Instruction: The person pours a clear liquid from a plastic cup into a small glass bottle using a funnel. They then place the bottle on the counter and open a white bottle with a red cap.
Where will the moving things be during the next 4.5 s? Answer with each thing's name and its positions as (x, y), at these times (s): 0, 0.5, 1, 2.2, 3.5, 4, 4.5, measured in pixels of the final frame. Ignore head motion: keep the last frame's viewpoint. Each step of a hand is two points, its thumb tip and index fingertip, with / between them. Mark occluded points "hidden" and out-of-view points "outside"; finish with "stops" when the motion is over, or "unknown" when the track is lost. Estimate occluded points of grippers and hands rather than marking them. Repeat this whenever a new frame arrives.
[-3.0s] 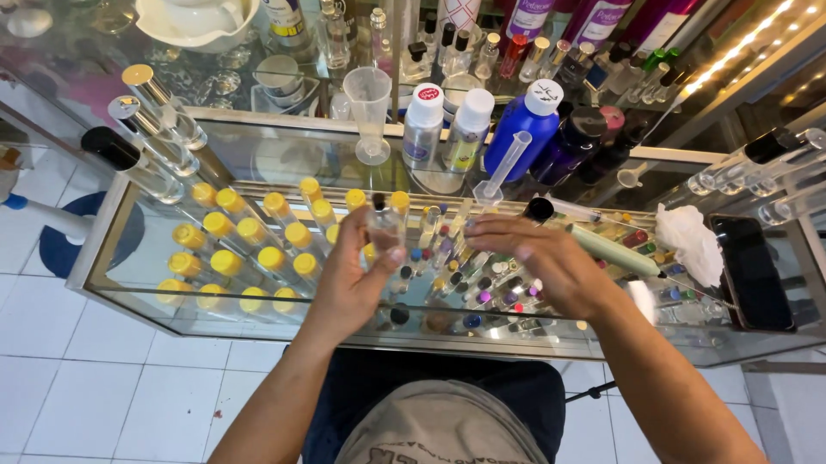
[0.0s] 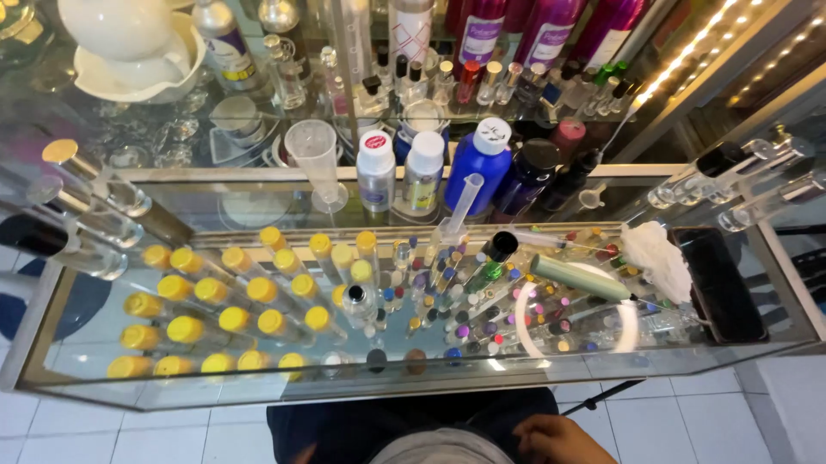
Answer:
small clear glass perfume bottle: (360, 307) (360, 307) (360, 307) (402, 332) (365, 313) (142, 315) (62, 302)
black perfume bottle cap: (502, 245) (502, 245) (505, 261) (428, 339) (366, 290) (115, 297) (23, 283)
right hand: (530, 441)/(514, 436) (497, 307)/(515, 260) (498, 284)/(511, 268) (434, 351)/(419, 325) (484, 322)/(476, 297) stops

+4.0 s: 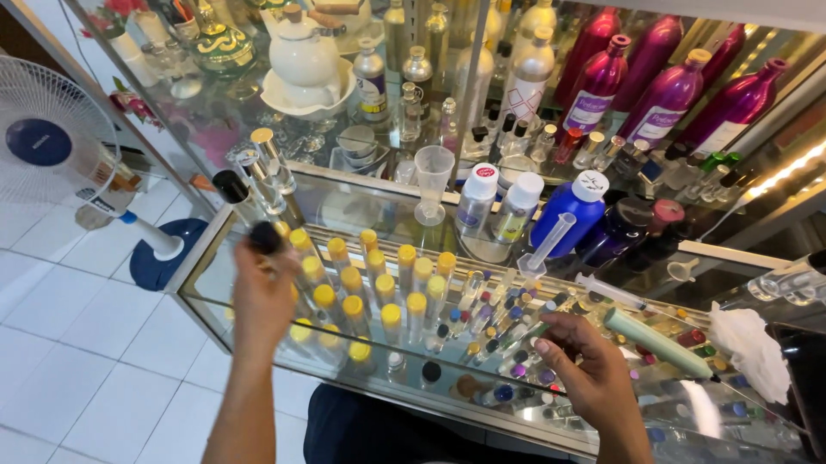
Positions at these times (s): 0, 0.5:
small clear glass perfume bottle: (274, 258) (226, 234)
black perfume bottle cap: (265, 237) (213, 212)
left hand: (294, 250)/(269, 237) (244, 226)/(212, 216)

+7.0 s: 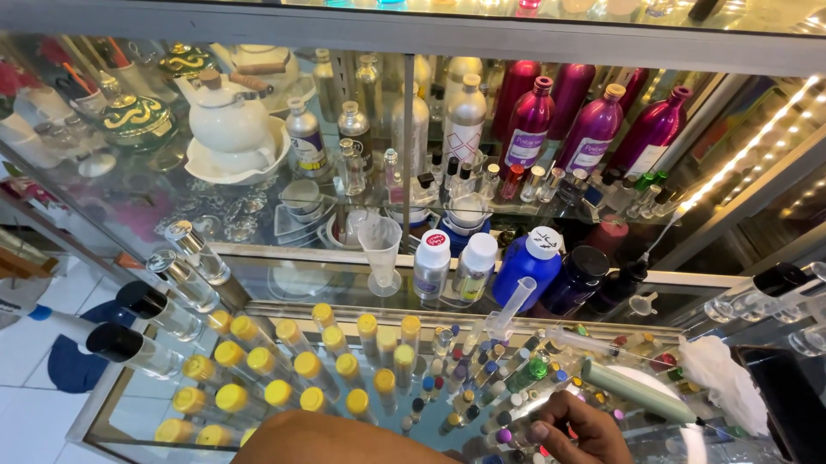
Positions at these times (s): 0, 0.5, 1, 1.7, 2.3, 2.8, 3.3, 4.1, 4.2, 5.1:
right hand: (533, 425)/(546, 432) (534, 424)/(541, 434) (544, 411)/(552, 430) (542, 415)/(548, 432) stops

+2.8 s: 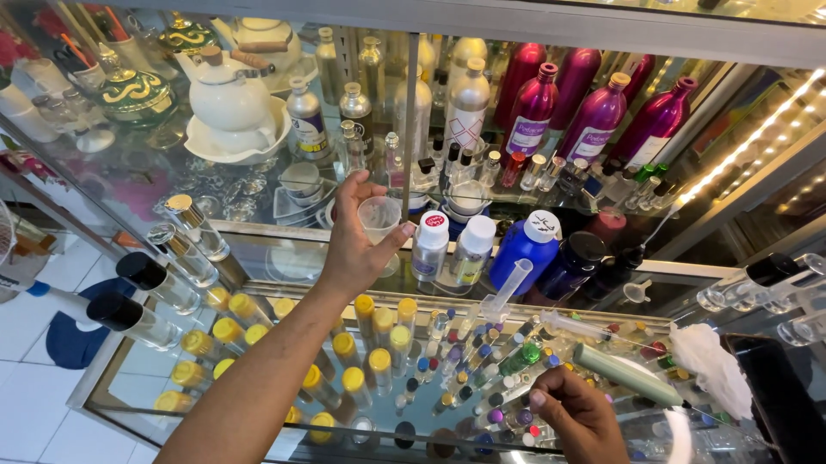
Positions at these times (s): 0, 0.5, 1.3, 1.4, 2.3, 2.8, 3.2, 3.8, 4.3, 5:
white-capped bottle with red sticker: (430, 246) (430, 246) (430, 246) (430, 246) (430, 246) (430, 246) (430, 246) (438, 242) (442, 262) (482, 314)
narrow plastic graduated cylinder: (508, 287) (508, 287) (508, 287) (508, 287) (508, 287) (508, 287) (508, 287) (508, 287) (508, 285) (508, 383)
left hand: (407, 228)/(368, 175) (405, 227)/(368, 177) (405, 228)/(369, 176) (406, 227)/(374, 180) (395, 235)/(368, 176) (413, 237)/(380, 183) (470, 279)/(472, 237) (455, 260)/(442, 209) (452, 285)/(450, 235) (487, 340)/(502, 287)
right hand: (534, 393)/(537, 407) (533, 395)/(536, 408) (533, 394)/(535, 407) (533, 394)/(534, 407) (535, 394)/(534, 407) (534, 394)/(532, 407) (532, 392)/(530, 407) (521, 388)/(520, 379) (503, 319)/(523, 293) (497, 392)/(519, 397)

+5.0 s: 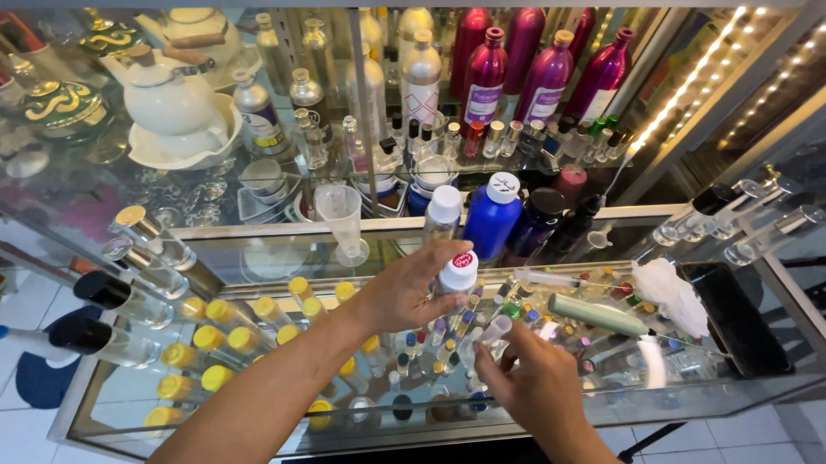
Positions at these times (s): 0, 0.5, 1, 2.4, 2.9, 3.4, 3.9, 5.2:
left hand: (461, 302)/(468, 249) (458, 313)/(464, 243) (458, 318)/(464, 258) (459, 320)/(463, 261) (460, 318)/(464, 260) (461, 317)/(465, 259) (462, 318)/(465, 260) (467, 299)/(466, 252)
right hand: (478, 350)/(500, 351) (645, 336)/(667, 326) (750, 344)/(762, 336) (743, 355)/(784, 323) (743, 355)/(781, 315) (725, 297)/(748, 268) (717, 291)/(739, 266) (555, 358)/(593, 379)

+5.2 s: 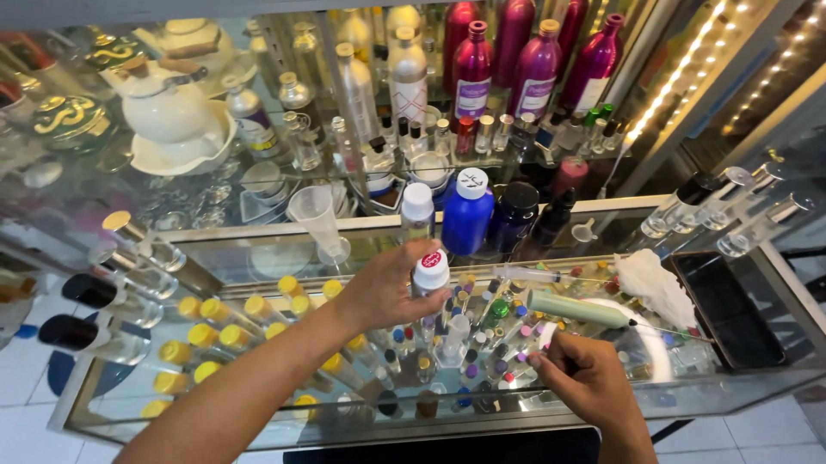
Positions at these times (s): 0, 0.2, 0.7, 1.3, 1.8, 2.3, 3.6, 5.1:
left hand: (444, 298)/(441, 251) (453, 292)/(442, 257) (458, 301)/(445, 239) (449, 301)/(431, 258) (459, 301)/(441, 253) (453, 298)/(446, 251) (456, 299)/(452, 260) (456, 302)/(457, 260)
right hand: (533, 356)/(571, 376) (531, 359)/(572, 378) (471, 308)/(474, 276) (424, 283)/(424, 246) (430, 279)/(430, 242) stops

